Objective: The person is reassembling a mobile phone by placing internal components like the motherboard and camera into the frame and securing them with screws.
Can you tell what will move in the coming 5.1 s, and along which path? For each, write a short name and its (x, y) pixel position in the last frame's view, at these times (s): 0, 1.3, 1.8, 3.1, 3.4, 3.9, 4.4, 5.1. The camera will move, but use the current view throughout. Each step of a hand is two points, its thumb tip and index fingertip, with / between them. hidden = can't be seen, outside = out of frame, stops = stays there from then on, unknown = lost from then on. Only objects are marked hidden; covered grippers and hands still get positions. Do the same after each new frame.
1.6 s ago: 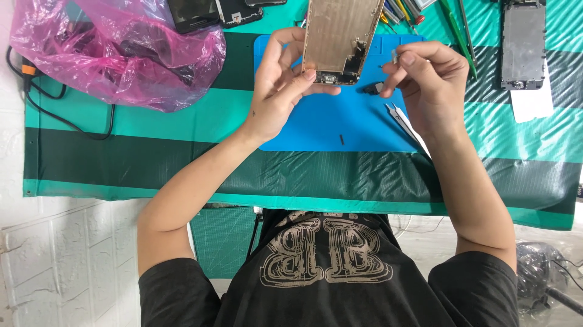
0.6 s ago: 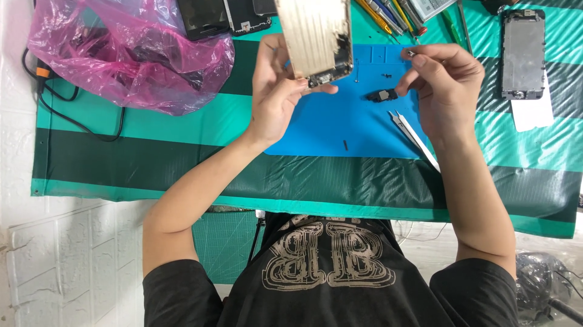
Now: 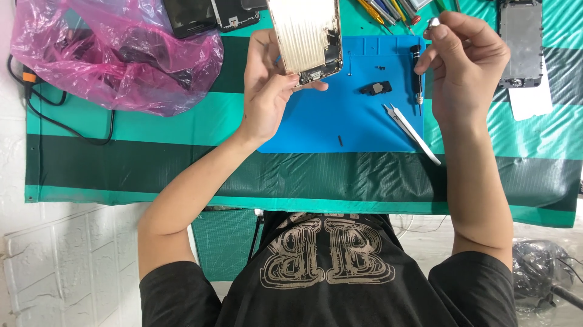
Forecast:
gold phone back housing: (307, 31) (329, 45) (325, 47) (328, 50) stops
small silver phone component: (435, 24) (354, 91) (356, 88) (364, 91) (364, 91) (371, 89) (374, 68) (374, 79)
left hand: (294, 72)/(287, 39) (325, 93)/(320, 54) (324, 93)/(314, 49) (326, 94)/(318, 53) (326, 95)/(320, 54) (326, 95)/(321, 56) (325, 95)/(319, 49) (326, 94)/(313, 43)
right hand: (436, 30)/(437, 20) (346, 98)/(357, 89) (353, 91)/(363, 88) (345, 99)/(367, 80) (345, 103)/(372, 91) (357, 98)/(363, 83) (372, 80)/(372, 59) (372, 78)/(375, 89)

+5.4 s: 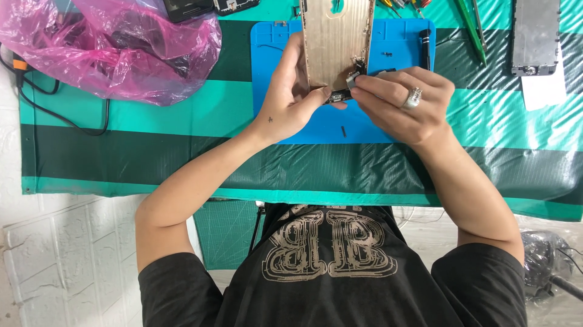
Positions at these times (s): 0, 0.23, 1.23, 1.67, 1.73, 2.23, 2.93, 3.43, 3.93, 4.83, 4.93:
gold phone back housing: (336, 39) (328, 41) (316, 48) (318, 48) (318, 48) (321, 47) (324, 48) (331, 51) (339, 53) (351, 59) (352, 59)
left hand: (336, 84)/(326, 36) (335, 88)/(318, 36) (334, 89)/(310, 43) (335, 88)/(313, 43) (335, 88)/(314, 44) (334, 85)/(315, 43) (336, 84)/(314, 51) (343, 94)/(319, 58) (342, 100)/(326, 54) (343, 105)/(335, 64) (343, 105)/(336, 65)
right hand: (358, 88)/(357, 94) (353, 91)/(353, 92) (336, 107)/(347, 92) (338, 98)/(346, 88) (335, 101)/(345, 89) (338, 88)/(355, 68) (345, 85)/(346, 73) (351, 81)/(353, 77) (356, 82)/(363, 74) (357, 85)/(368, 80) (357, 86)/(368, 80)

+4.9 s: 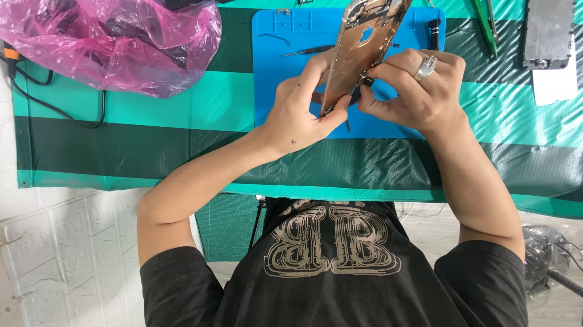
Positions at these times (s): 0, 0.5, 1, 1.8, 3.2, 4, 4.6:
gold phone back housing: (359, 51) (367, 54) (339, 38) (325, 82) (326, 93) stops
small silver phone component: (367, 80) (373, 88) (444, 88) (467, 96) hidden (312, 24) (321, 33)
left hand: (349, 99)/(342, 57) (351, 105)/(344, 65) (340, 82)/(328, 27) (303, 99)/(323, 72) (311, 41)/(310, 36) (314, 30)/(313, 24) (324, 41)/(322, 33)
right hand: (364, 79)/(376, 74) (368, 89)/(380, 81) (446, 98)/(432, 84) (470, 103)/(452, 93) (376, 39)/(377, 37) (377, 26)/(381, 28) (380, 28)/(381, 30)

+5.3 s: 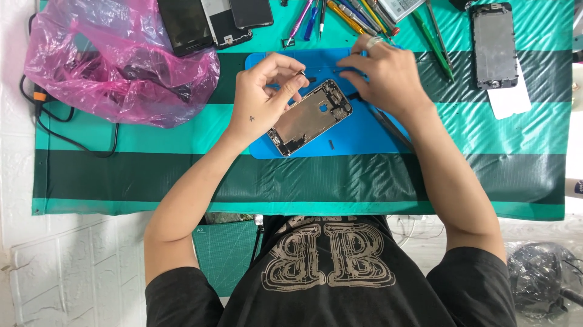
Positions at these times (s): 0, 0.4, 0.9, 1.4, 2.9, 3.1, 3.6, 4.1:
small silver phone component: (302, 73) (302, 73) (324, 89) (331, 106) (329, 108) (330, 107) (333, 105) (334, 104)
tiny thin metal bracket: hidden hidden (354, 79) (340, 109) hidden hidden hidden hidden
left hand: (304, 79)/(303, 73) (304, 80)/(303, 74) (319, 96)/(322, 86) (327, 111)/(323, 105) (326, 116)/(323, 106) (327, 116)/(324, 107) (327, 115)/(326, 104) (326, 114)/(326, 101)
right hand: (342, 71)/(340, 61) (337, 68)/(336, 68) (352, 81)/(354, 72) (344, 107)/(357, 99) (333, 113)/(350, 114) (336, 112)/(351, 114) (338, 112)/(353, 116) (337, 109)/(356, 115)

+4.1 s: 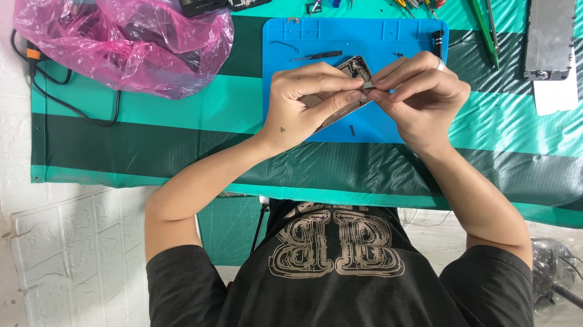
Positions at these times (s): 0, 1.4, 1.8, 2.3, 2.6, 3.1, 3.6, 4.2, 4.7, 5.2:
small silver phone component: (367, 86) (362, 100) (362, 99) (363, 100) (362, 99) (361, 97) (360, 96) (361, 97) stops
left hand: (357, 98)/(360, 83) (355, 107)/(356, 102) (353, 112)/(357, 106) (352, 113)/(357, 108) (352, 113)/(355, 107) (351, 113)/(355, 109) (352, 112)/(356, 109) (351, 110)/(358, 116) stops
right hand: (369, 92)/(391, 101) (367, 109)/(387, 101) (360, 105)/(371, 97) (360, 106)/(371, 97) (362, 108)/(375, 98) (361, 104)/(375, 97) (360, 103)/(372, 90) (359, 99)/(368, 85) (361, 102)/(373, 91) (360, 103)/(373, 92)

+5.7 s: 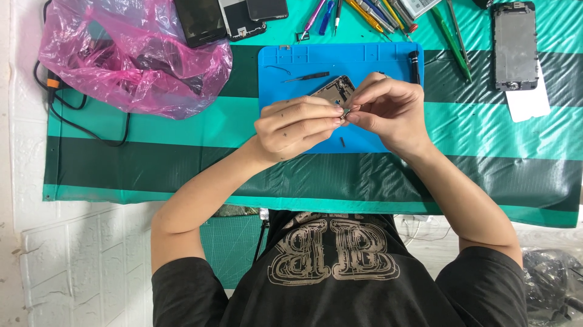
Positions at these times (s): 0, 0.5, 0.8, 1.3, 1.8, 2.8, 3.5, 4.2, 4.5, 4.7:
left hand: (339, 115)/(342, 123) (341, 113)/(339, 114) (342, 110)/(340, 107) (337, 109)/(336, 100) (337, 108)/(337, 101) (338, 110)/(338, 96) (339, 109)/(335, 88) stops

